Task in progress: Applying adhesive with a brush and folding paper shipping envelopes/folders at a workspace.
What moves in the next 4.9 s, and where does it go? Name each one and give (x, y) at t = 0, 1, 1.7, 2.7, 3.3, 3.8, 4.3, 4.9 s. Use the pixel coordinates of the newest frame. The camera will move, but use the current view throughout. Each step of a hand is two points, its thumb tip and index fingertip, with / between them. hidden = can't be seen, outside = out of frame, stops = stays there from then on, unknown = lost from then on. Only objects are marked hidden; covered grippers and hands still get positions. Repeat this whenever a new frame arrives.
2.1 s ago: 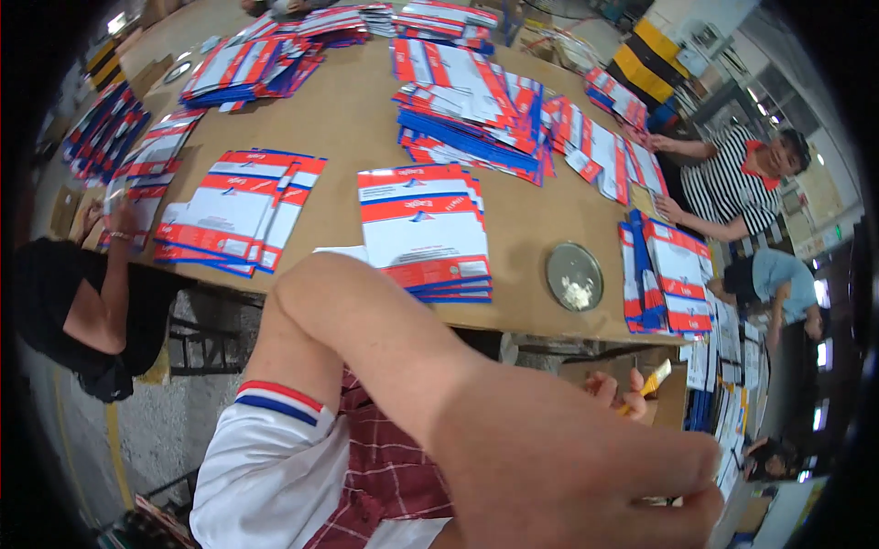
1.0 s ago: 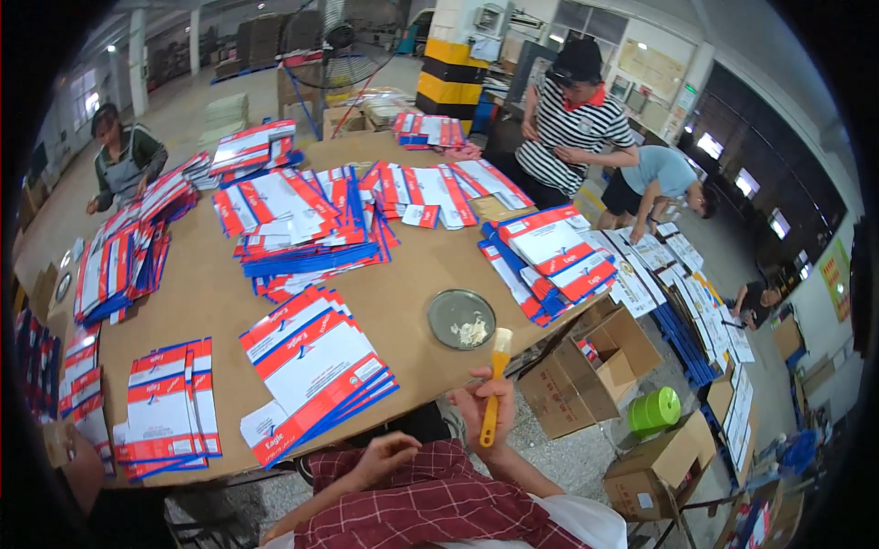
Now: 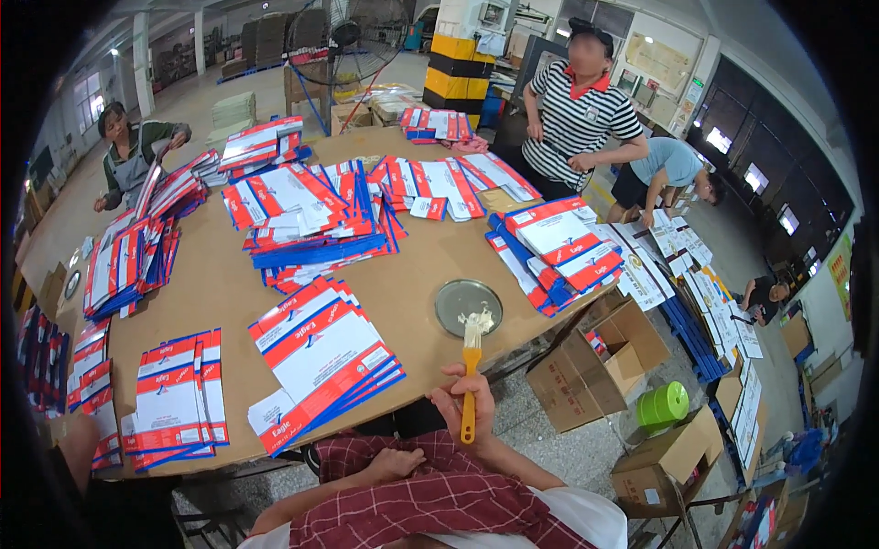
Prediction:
yellow-handled glue brush: (471, 377) (464, 389) (462, 391) (460, 395) (461, 394) (454, 398) stops
right hand: (436, 395)/(452, 388) (434, 404)/(448, 398) (432, 405)/(446, 400) (430, 407)/(442, 402) (430, 407)/(444, 400) (422, 413)/(438, 407) (418, 415)/(437, 406) (416, 416)/(432, 409)

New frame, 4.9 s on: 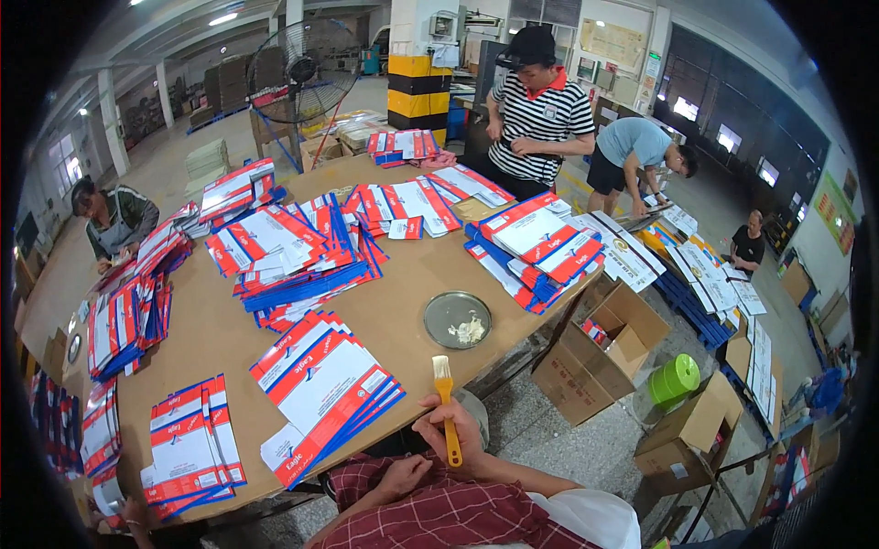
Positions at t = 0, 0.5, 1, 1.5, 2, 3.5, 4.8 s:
yellow-handled glue brush: (448, 409) (444, 408) (416, 387) (340, 403) (353, 414) (332, 437) (321, 437)
left hand: (428, 464)/(424, 465) (385, 472)/(386, 473) (278, 470)/(273, 458) (303, 457)/(286, 434) (296, 458)/(284, 437) (298, 463)/(295, 461) (299, 465)/(295, 462)
right hand: (418, 429)/(432, 420) (419, 425)/(428, 416) (430, 405)/(412, 401) (354, 385)/(335, 399) (348, 415)/(349, 418) (326, 440)/(331, 436) (317, 439)/(320, 433)

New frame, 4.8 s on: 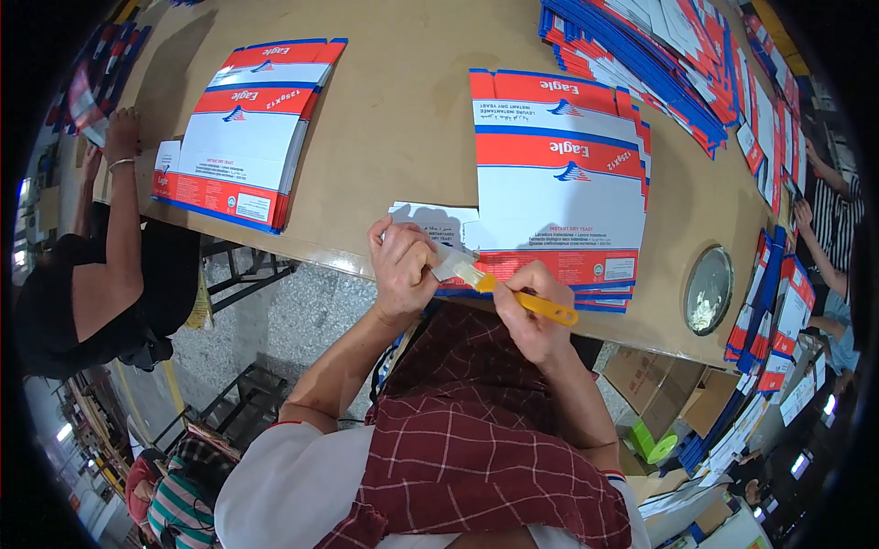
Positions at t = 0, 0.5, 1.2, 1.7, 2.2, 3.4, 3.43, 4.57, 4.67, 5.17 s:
yellow-handled glue brush: (514, 294) (529, 270) (544, 252) (528, 254) (536, 250) (565, 241) (569, 240) (637, 334) (639, 334) (628, 346)
red, white and blue carton blank: (684, 23) (684, 23) (684, 23) (684, 23) (684, 23) (684, 23) (684, 23) outside outside outside
left hand: (427, 262)/(428, 263) (427, 258)/(427, 264) (425, 259)/(424, 266) (422, 259)/(421, 267) (425, 258)/(422, 266) (457, 251)/(464, 236) (459, 251)/(466, 235) (648, 59)/(650, 53) (633, 42)/(638, 37) (685, 87)/(664, 27)
right hand: (502, 286)/(518, 289) (525, 258)/(531, 271) (537, 237)/(540, 255) (520, 239)/(523, 259) (532, 232)/(533, 253) (586, 223)/(579, 233) (587, 224)/(580, 234) (655, 322)/(644, 330) (658, 321)/(648, 328) (649, 333)/(639, 339)

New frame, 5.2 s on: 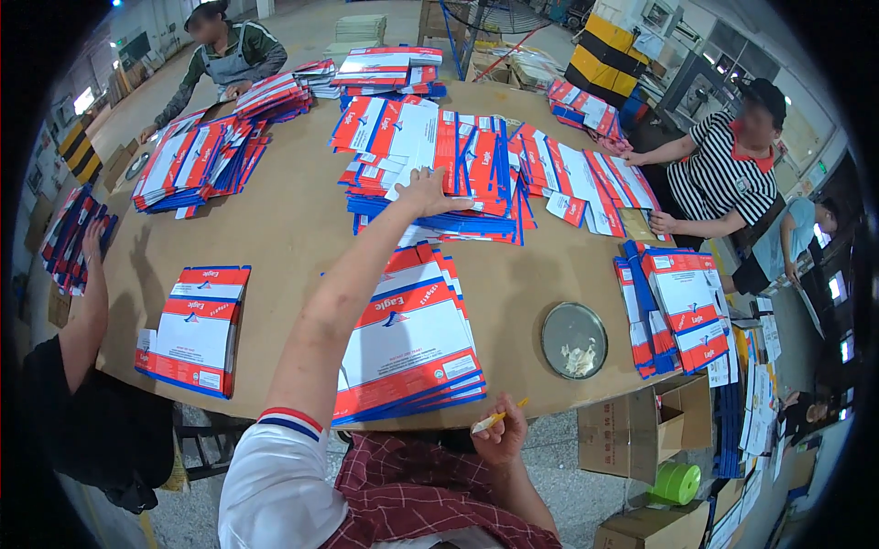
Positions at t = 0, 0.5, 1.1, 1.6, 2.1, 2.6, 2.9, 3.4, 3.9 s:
yellow-handled glue brush: (497, 417) (504, 419) (448, 394) (426, 353) (426, 360) (419, 363) (421, 364) (397, 377) (379, 390)
red, white and blue carton blank: (398, 136) (396, 142) (383, 363) (373, 340) (381, 331) stops
left hand: (465, 210)/(442, 173) (430, 160)/(424, 155) (303, 436)/(310, 420) (330, 382)/(320, 359) (328, 392)/(324, 369) (324, 394)/(327, 363) (326, 390)/(324, 365) (325, 397)/(325, 391) (326, 400)/(327, 398)
right hand: (511, 399)/(503, 408) (519, 403)/(511, 412) (461, 377)/(463, 387) (433, 337)/(433, 350) (426, 347)/(427, 357) (421, 355)/(423, 359) (422, 355)/(425, 360) (388, 374)/(394, 376) (370, 388)/(378, 388)

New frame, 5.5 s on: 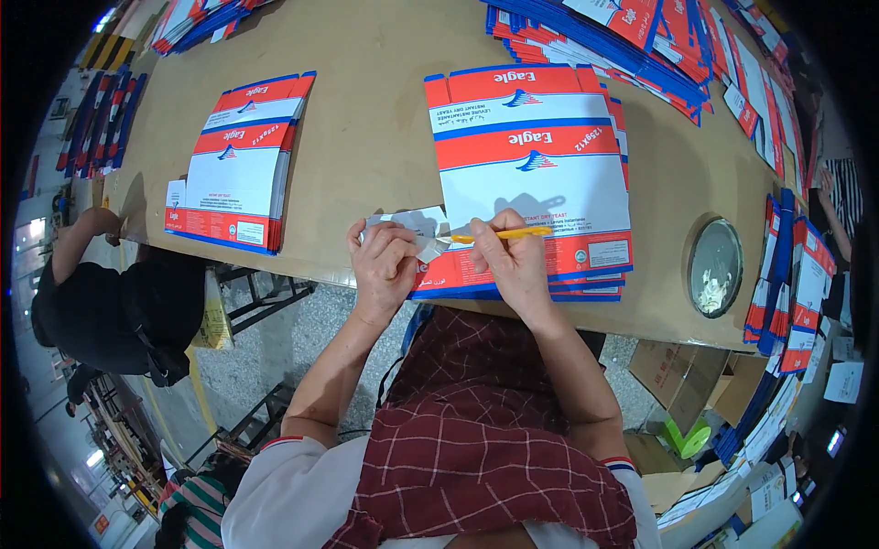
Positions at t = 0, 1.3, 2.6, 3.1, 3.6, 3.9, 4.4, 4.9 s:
yellow-handled glue brush: (494, 236) (481, 235) (497, 228) (480, 243) (481, 241) (478, 259) (483, 250) (486, 241)
right hand: (478, 225)/(487, 243) (465, 231)/(477, 240) (477, 228)/(481, 228) (467, 244)/(474, 240) (468, 242)/(475, 238) (466, 259)/(473, 254) (466, 249)/(472, 246) (472, 239)/(476, 240)

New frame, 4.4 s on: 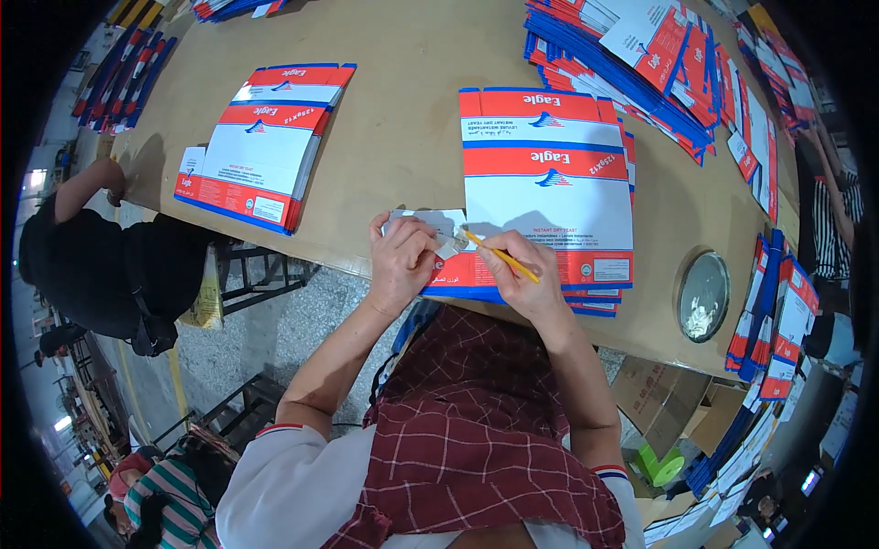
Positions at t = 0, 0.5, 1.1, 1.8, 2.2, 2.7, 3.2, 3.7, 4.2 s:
yellow-handled glue brush: (499, 254) (502, 246) (527, 238) (512, 248) (507, 248) (504, 233) (568, 202) (605, 240) (681, 370)
red, white and blue carton blank: (547, 191) (547, 191) (547, 191) (548, 191) (548, 193) (530, 178) (531, 177) (561, 205) (561, 205)
red, white and blue carton blank: (635, 30) (635, 30) (635, 30) (635, 30) (635, 30) (635, 30) (635, 30) (635, 30) (717, 64)
right hand: (483, 251)/(489, 249) (489, 242)/(492, 244) (515, 235)/(513, 239) (495, 255)/(497, 247) (489, 257)/(493, 251) (495, 244)/(499, 240) (585, 204)/(576, 193) (616, 237)/(608, 234) (697, 371)/(688, 364)

